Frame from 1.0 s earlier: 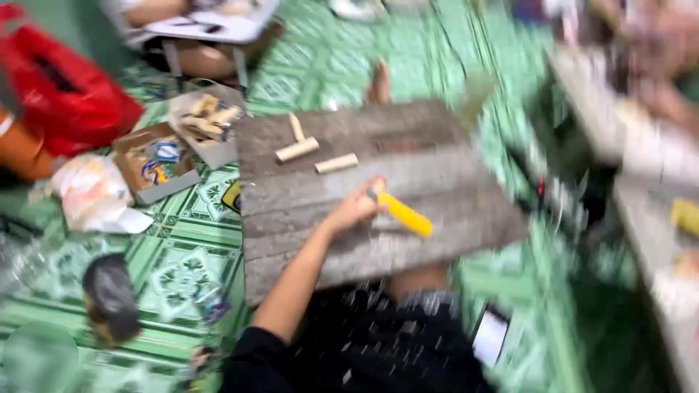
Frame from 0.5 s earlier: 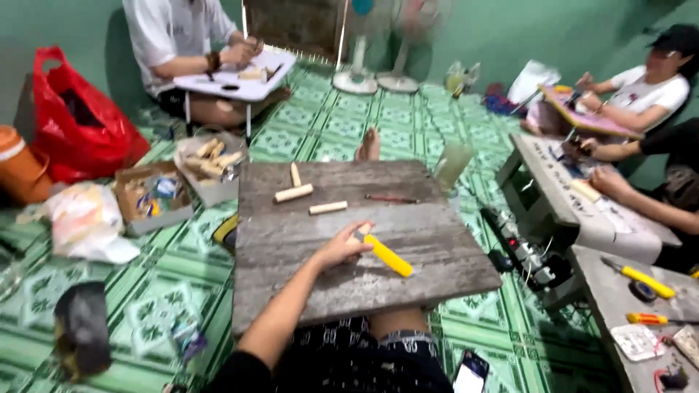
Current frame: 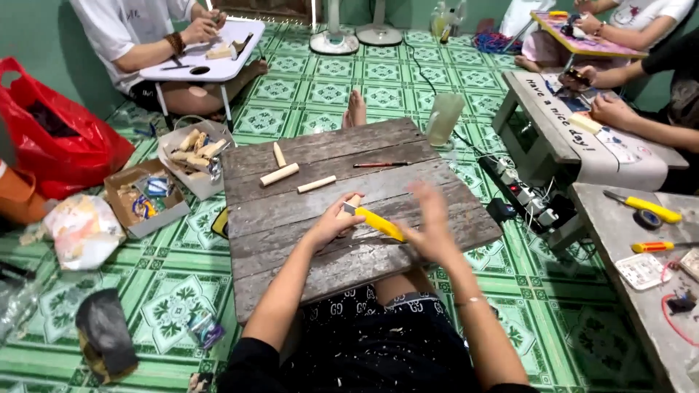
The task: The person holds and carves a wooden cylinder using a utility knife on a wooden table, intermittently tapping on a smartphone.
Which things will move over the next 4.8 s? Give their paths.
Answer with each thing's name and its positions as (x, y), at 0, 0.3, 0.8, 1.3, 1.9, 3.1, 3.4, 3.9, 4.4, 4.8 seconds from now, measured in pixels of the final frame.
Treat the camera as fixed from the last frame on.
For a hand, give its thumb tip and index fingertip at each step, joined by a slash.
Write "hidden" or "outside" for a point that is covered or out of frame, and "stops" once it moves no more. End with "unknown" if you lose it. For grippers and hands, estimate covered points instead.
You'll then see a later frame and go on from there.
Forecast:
right hand: (394, 219)/(407, 185) (373, 232)/(378, 219) (373, 230)/(376, 215) (372, 230)/(378, 216) (378, 222)/(383, 207) (374, 230)/(375, 214) stops

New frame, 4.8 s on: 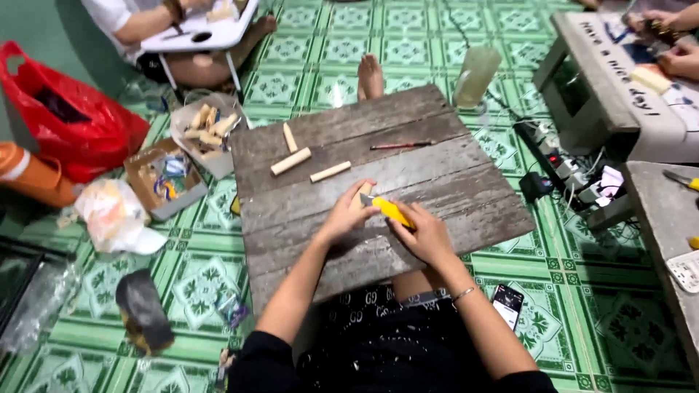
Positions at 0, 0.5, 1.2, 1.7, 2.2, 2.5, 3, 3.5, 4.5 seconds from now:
yellow utility knife: (389, 211) (399, 211) (429, 271) (429, 271) (429, 271) (429, 271) (411, 241) (406, 225) (406, 231)
carved wooden cylinder: (359, 198) (329, 193) (356, 202) (354, 216) (347, 230) (349, 233) (351, 223) (382, 217) (381, 216)
low wooden plank table: (369, 191) (369, 191) (390, 204) (406, 223) (404, 233) stops
left hand: (381, 215)/(372, 183) (350, 192)/(330, 173) (369, 209)/(362, 189) (369, 220)/(364, 199) (365, 233)/(355, 213) (366, 235)/(356, 213) (355, 223)/(353, 205) (403, 232)/(387, 192) (402, 231)/(393, 196)
right hand: (391, 225)/(392, 206) (405, 212)/(413, 194) (522, 218)/(532, 244) (543, 268)/(550, 286) (540, 267)/(547, 283) (535, 266)/(547, 270) (411, 251)/(411, 235) (401, 232)/(403, 212) (402, 238)/(400, 221)

